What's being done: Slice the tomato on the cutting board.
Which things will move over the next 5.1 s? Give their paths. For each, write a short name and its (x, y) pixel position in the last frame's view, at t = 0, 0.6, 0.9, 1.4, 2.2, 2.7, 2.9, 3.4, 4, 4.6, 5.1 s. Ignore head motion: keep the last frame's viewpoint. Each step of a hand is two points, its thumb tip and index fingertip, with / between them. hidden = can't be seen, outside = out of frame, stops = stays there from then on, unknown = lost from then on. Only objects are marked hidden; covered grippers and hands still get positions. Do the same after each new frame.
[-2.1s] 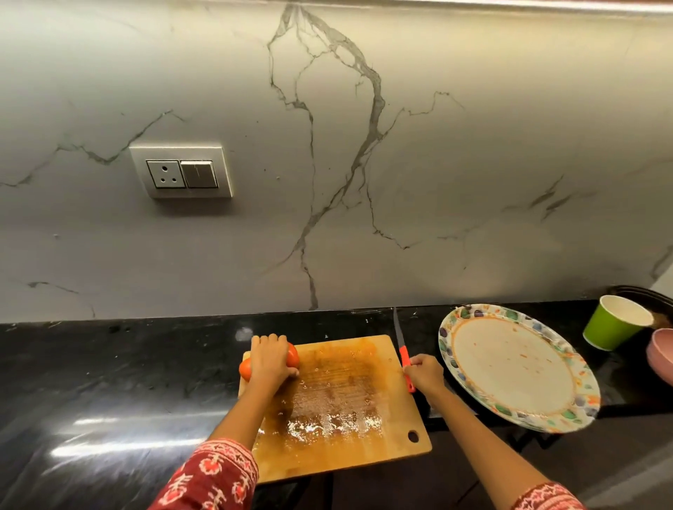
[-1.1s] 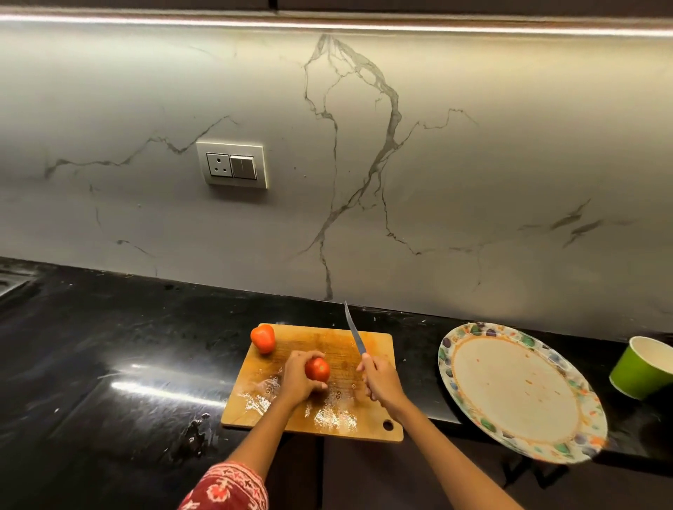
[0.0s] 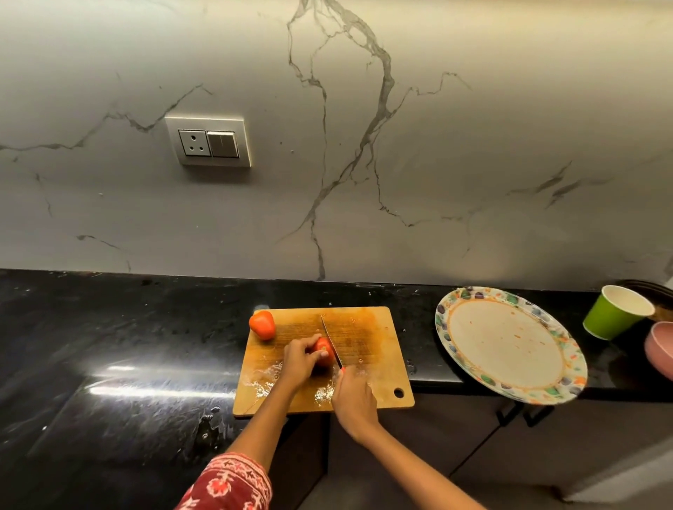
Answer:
red-handled knife: (335, 353) (334, 353) (333, 353) (337, 358) (350, 363) (335, 354) (334, 353) (336, 354) (336, 355) (336, 347) (334, 347)
left hand: (324, 353)/(316, 333) (326, 361)/(322, 338) (325, 362)/(320, 339) (327, 361)/(320, 339) (324, 360)/(320, 338) (325, 359)/(320, 337) (327, 360)/(320, 338) (327, 360)/(320, 337) (329, 362)/(321, 343) stops
right hand: (341, 366)/(341, 371) (337, 373)/(340, 370) (338, 375)/(339, 373) (346, 382)/(344, 378) (359, 378)/(358, 380) (342, 370)/(343, 372) (340, 370)/(343, 370) (341, 367)/(342, 370) (342, 369)/(344, 370) (337, 365)/(342, 355) (335, 359)/(339, 350)

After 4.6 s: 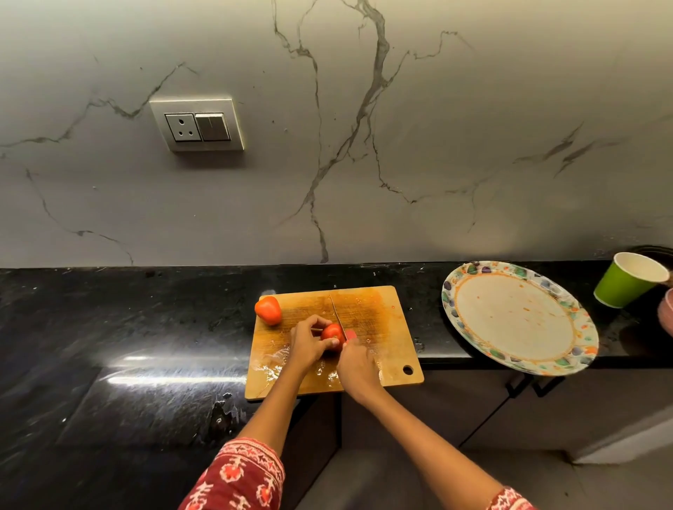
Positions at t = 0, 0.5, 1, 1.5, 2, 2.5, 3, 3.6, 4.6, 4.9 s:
red-handled knife: (342, 329) (340, 329) (341, 331) (342, 337) (364, 343) (344, 330) (343, 330) (342, 326) (341, 337) (342, 338)
right hand: (344, 347)/(348, 336) (341, 341)/(345, 331) (347, 346)/(349, 340) (349, 350)/(348, 351) (373, 355)/(371, 355) (352, 349)/(349, 341) (352, 352)/(352, 345) (346, 344)/(348, 340) (349, 353)/(348, 354) (352, 356)/(350, 355)

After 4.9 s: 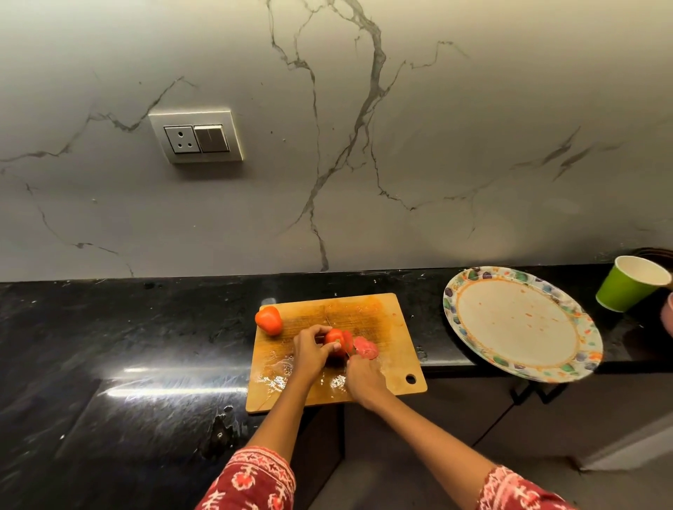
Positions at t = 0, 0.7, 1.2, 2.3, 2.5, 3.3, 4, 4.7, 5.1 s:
red-handled knife: (345, 347) (345, 343) (347, 343) (340, 336) (342, 341) (346, 362) (344, 342) stops
right hand: (355, 365)/(353, 364) (357, 363)/(357, 361) (357, 363)/(355, 364) (347, 357)/(346, 358) (348, 361)/(347, 364) (360, 383)/(358, 370) (355, 360)/(356, 362) stops

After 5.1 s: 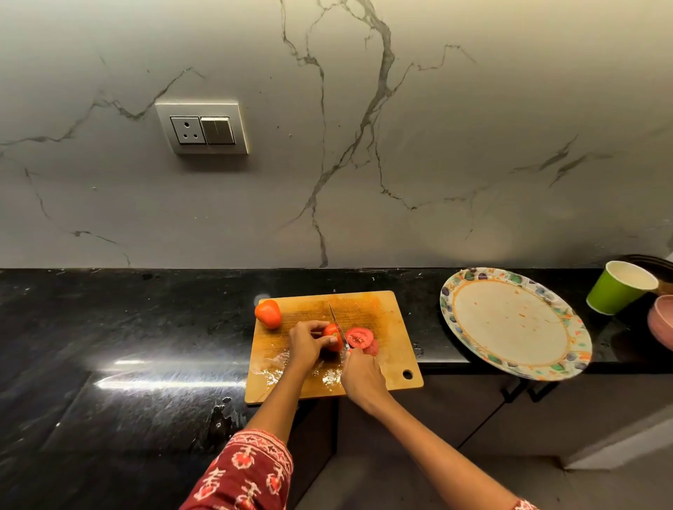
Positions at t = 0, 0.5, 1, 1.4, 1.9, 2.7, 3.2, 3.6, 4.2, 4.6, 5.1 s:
red-handled knife: (342, 335) (340, 331) (339, 332) (339, 337) (338, 339) (354, 362) (343, 338) (343, 338) (342, 334) stops
right hand: (352, 356)/(352, 356) (345, 349)/(344, 351) (344, 348)/(345, 350) (345, 351)/(347, 355) (345, 355)/(346, 357) (372, 386)/(366, 377) (353, 355)/(352, 359) (352, 357)/(350, 359) (347, 353)/(347, 353) (346, 350)/(347, 354) (345, 347)/(346, 352)

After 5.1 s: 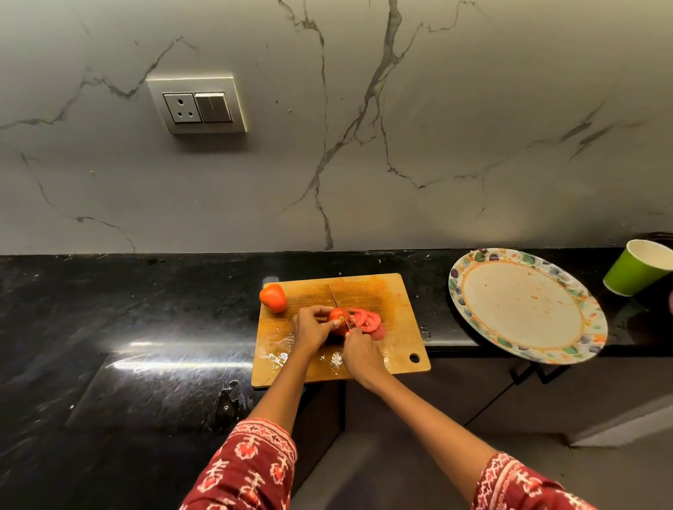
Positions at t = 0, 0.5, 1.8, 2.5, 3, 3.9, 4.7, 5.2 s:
red tomato: (336, 321) (337, 321) (334, 323) (332, 338) (312, 339) (312, 339) (319, 335) (318, 318)
red-handled knife: (344, 319) (341, 318) (372, 320) (366, 314) (360, 312) (377, 284) (363, 307) (368, 311)
left hand: (339, 321)/(333, 311) (339, 323)/(334, 311) (337, 326)/(330, 312) (337, 357)/(324, 316) (320, 359)/(309, 324) (320, 360)/(307, 328) (329, 351)/(314, 319) (322, 313)/(324, 303)
right hand: (350, 331)/(352, 336) (347, 334)/(348, 334) (381, 338)/(376, 355) (374, 326)/(373, 339) (361, 334)/(366, 341) (368, 307)/(375, 307) (358, 328)/(359, 329) (363, 331)/(365, 334)

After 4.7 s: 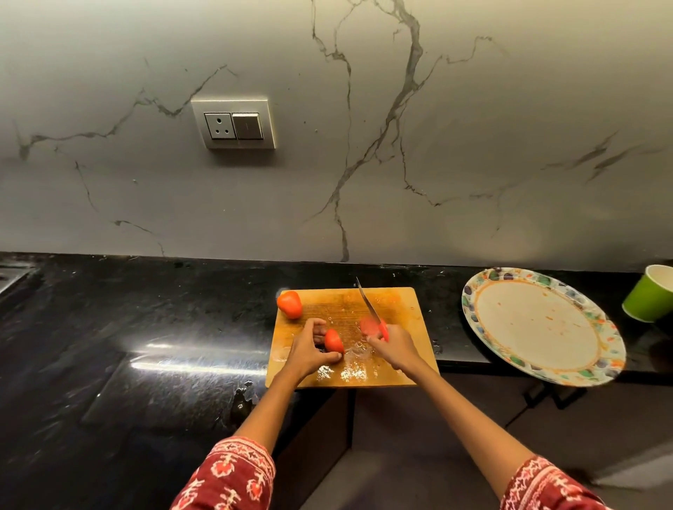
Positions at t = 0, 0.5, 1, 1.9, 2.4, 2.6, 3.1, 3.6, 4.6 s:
red tomato: (332, 342) (332, 325) (336, 324) (333, 324) stops
red-handled knife: (376, 317) (382, 321) (353, 326) (346, 325) (342, 325) (339, 318) (337, 321) stops
left hand: (342, 358)/(328, 326) (337, 320)/(339, 311) (337, 326)/(334, 308) (335, 325)/(330, 311) (335, 327)/(331, 312) (336, 329)/(332, 314) (331, 327)/(326, 313) stops
right hand: (371, 337)/(372, 338) (376, 341)/(378, 343) (361, 336)/(357, 352) (356, 343)/(354, 345) (353, 346)/(351, 344) (347, 336)/(346, 338) (346, 337)/(345, 339) (352, 342)/(349, 338) (343, 340)/(343, 342)

